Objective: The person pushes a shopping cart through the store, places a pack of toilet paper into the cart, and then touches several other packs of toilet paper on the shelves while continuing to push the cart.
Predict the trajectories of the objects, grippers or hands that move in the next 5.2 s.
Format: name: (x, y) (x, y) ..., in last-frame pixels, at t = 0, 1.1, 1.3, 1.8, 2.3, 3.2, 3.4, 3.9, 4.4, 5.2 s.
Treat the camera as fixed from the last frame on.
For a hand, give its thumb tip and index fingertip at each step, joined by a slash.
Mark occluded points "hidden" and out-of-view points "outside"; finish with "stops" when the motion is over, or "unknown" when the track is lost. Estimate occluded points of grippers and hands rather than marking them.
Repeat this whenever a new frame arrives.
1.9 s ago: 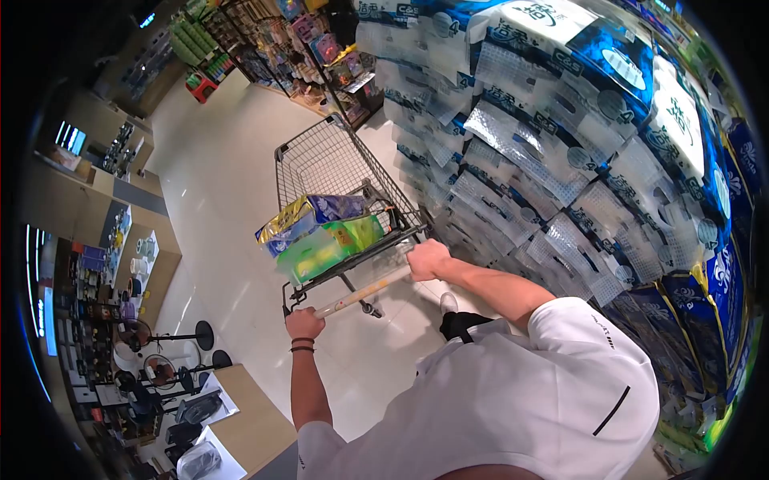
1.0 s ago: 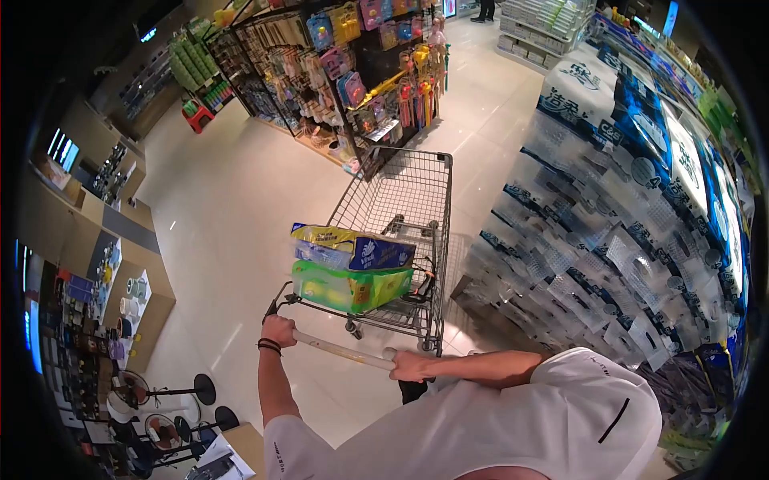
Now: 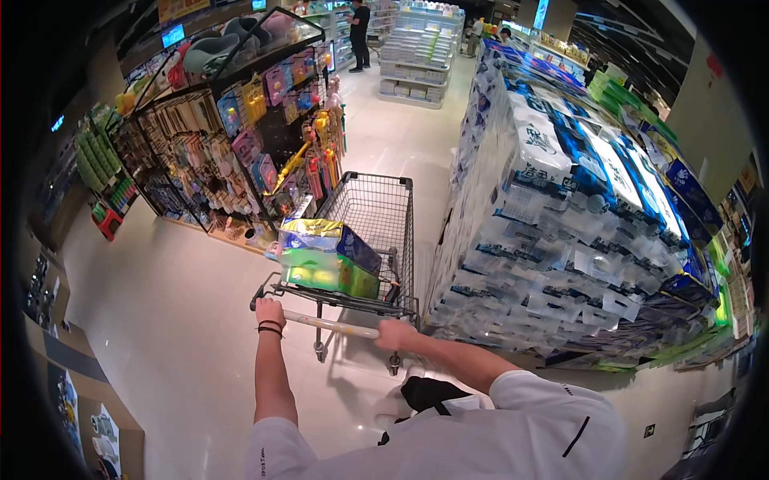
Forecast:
metal wire shopping cart: (356, 254) (379, 188) (378, 187) (366, 168) (369, 161) (389, 135) (394, 128) (401, 122) (398, 129) (394, 135)
left hand: (278, 314)/(276, 312) (297, 234)/(302, 226) (307, 235)/(309, 216) (314, 216)/(314, 211) (318, 193)/(316, 191) (344, 164)/(339, 163) (353, 156)/(348, 156) (362, 145)/(358, 146) (354, 156)/(348, 157) (353, 154)/(349, 161)
right hand: (381, 342)/(385, 338) (390, 253)/(391, 252) (393, 246)/(395, 244) (388, 230)/(389, 225) (387, 212)/(392, 211) (404, 179)/(408, 179) (411, 171)/(414, 170) (417, 160)/(420, 161) (410, 171)/(415, 177) (416, 165)/(419, 171)

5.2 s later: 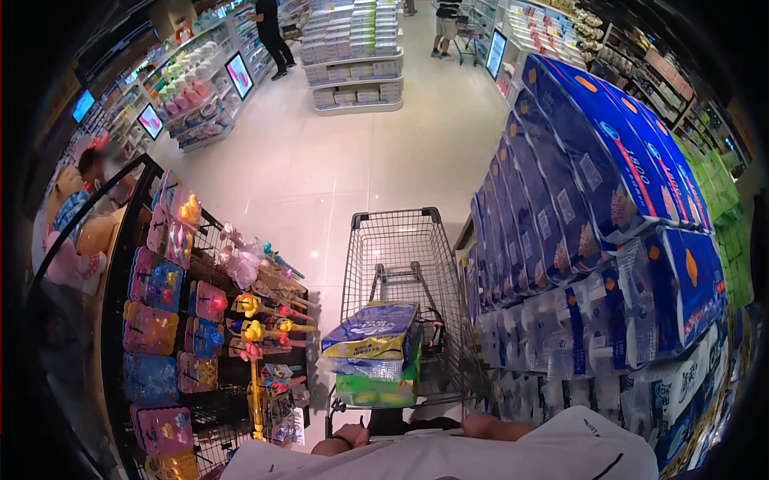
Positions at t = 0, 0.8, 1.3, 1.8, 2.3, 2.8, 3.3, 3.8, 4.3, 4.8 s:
metal wire shopping cart: (398, 314) (389, 263) (387, 236) (384, 205) (392, 163) (409, 144) (419, 131) (420, 115) (423, 101) (443, 95)
left hand: (365, 444)/(362, 441) (351, 379)/(348, 377) (347, 350)/(344, 350) (354, 300)/(347, 297) (367, 239)/(360, 236) (374, 209)/(367, 207) (377, 184)/(368, 185) (378, 160)/(371, 160) (377, 139)/(374, 139) (391, 119)/(388, 120)
right hand: (465, 434)/(470, 432) (456, 377)/(456, 376) (452, 354)/(451, 353) (444, 296)/(451, 293) (450, 234)/(455, 231) (451, 213)/(457, 211) (450, 195)/(455, 194) (445, 172)/(451, 172) (436, 156)/(445, 158) (443, 141)/(449, 146)

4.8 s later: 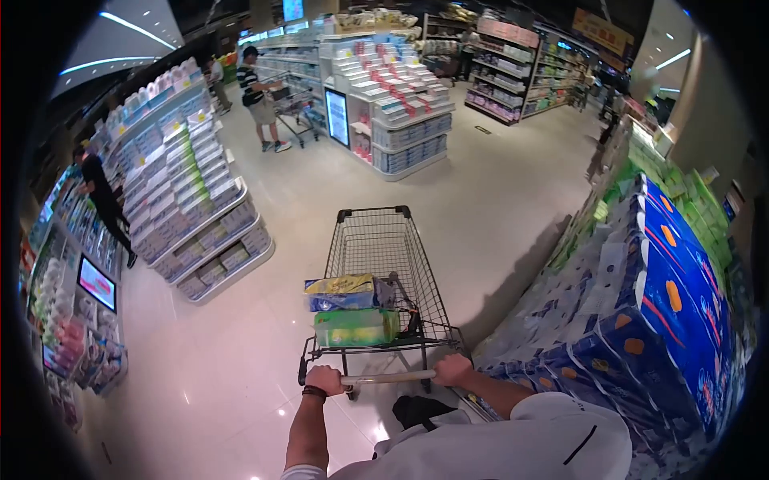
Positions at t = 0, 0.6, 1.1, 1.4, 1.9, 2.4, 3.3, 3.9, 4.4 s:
metal wire shopping cart: (377, 294) (384, 238) (389, 212) (391, 196) (412, 184) (442, 188) (492, 189) (512, 170) (520, 158)
left hand: (344, 384)/(335, 381) (327, 313)/(318, 314) (331, 269)/(324, 269) (333, 235)/(329, 234) (354, 211)/(353, 209) (383, 215)/(382, 213) (433, 211)/(429, 209) (465, 187)/(461, 186) (485, 167)/(482, 169)
right hand: (436, 379)/(441, 374) (417, 318)/(418, 318) (408, 288)/(412, 289) (396, 262)/(403, 264) (409, 248)/(415, 251) (434, 254)/(440, 258) (488, 245)/(490, 251) (513, 216)/(515, 221) (527, 203)/(529, 208)

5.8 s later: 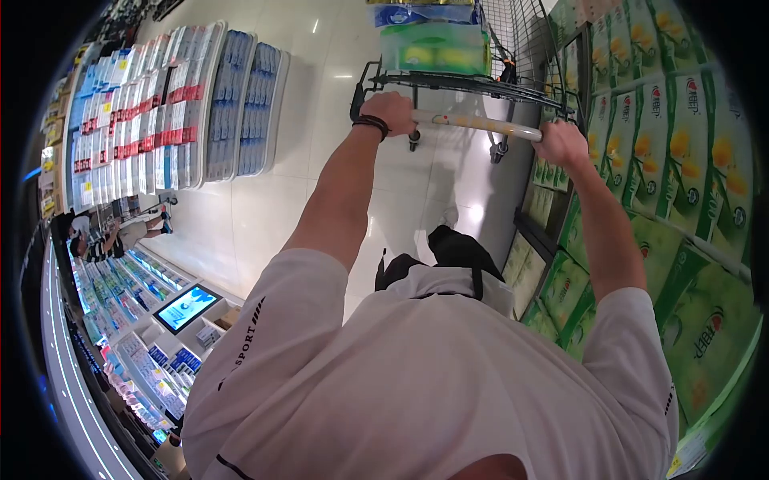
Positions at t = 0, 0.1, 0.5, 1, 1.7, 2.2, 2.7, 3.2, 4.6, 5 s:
metal wire shopping cart: (475, 48) (476, 34) outside outside outside hidden hidden hidden hidden hidden
left hand: (414, 121)/(399, 115) (416, 100)/(402, 96) (428, 47)/(416, 45) outside outside outside outside unknown
right hand: (541, 141)/(547, 139) (545, 120)/(550, 119) (549, 67)/(558, 70) outside outside outside outside unknown

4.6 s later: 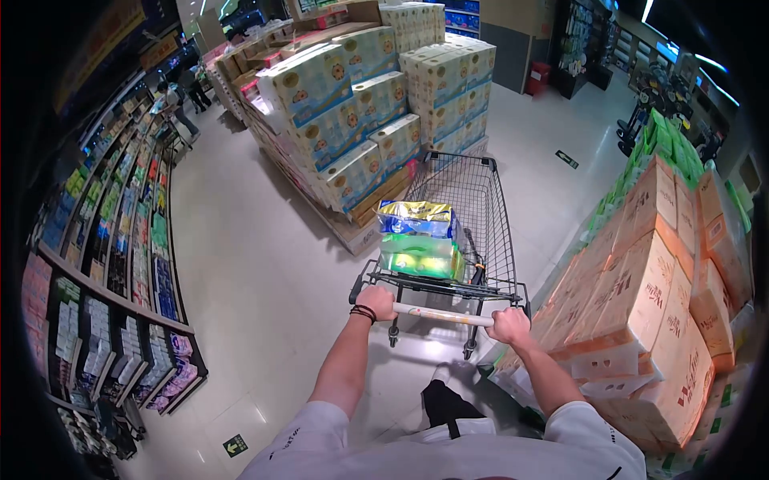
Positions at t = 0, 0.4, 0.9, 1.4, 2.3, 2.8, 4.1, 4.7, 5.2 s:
metal wire shopping cart: (447, 238) (459, 203) (471, 182) (481, 152) (539, 134) (558, 129) (566, 125) (570, 130) (574, 124)
left hand: (394, 313)/(387, 308) (394, 267)/(386, 262) (388, 220)/(383, 215) (402, 169)/(401, 165) (511, 164)/(505, 162) (518, 143)/(513, 141) (509, 94)/(511, 94) (518, 85)/(520, 86) (527, 80)/(528, 82)
right hand: (491, 328)/(497, 323) (487, 293)/(492, 291) (463, 256)/(470, 261) (452, 205)/(460, 212) (571, 193)/(574, 195) (573, 172)/(574, 174) (529, 109)/(528, 114) (526, 100)/(524, 105) (532, 90)/(530, 95)

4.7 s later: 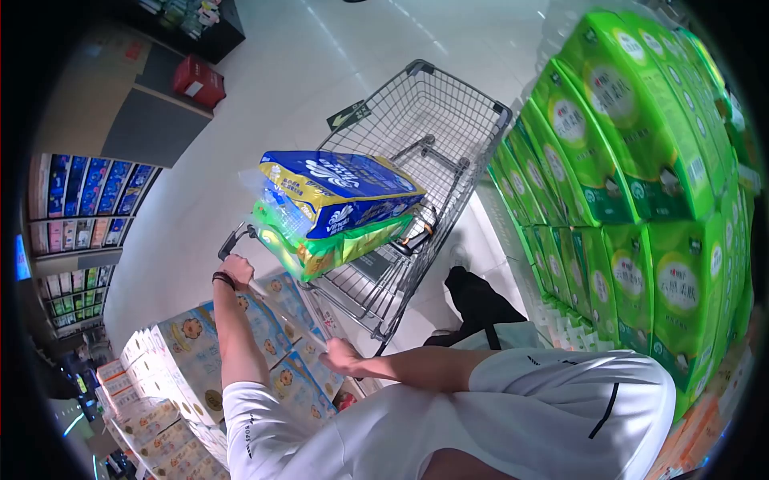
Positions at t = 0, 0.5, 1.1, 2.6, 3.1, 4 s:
metal wire shopping cart: (379, 204) (362, 176) (349, 133) (459, 30) (481, 13) (521, 25)
left hand: (240, 284)/(241, 277) (220, 243)/(224, 238) (217, 163)/(222, 159) (337, 31)/(337, 32) (399, 20)/(398, 19) (447, 23)/(446, 20)
right hand: (321, 355)/(328, 352) (283, 316)/(293, 317) (250, 229)/(256, 235) (367, 44)/(375, 55) (441, 34)/(447, 43) (505, 49)/(511, 56)

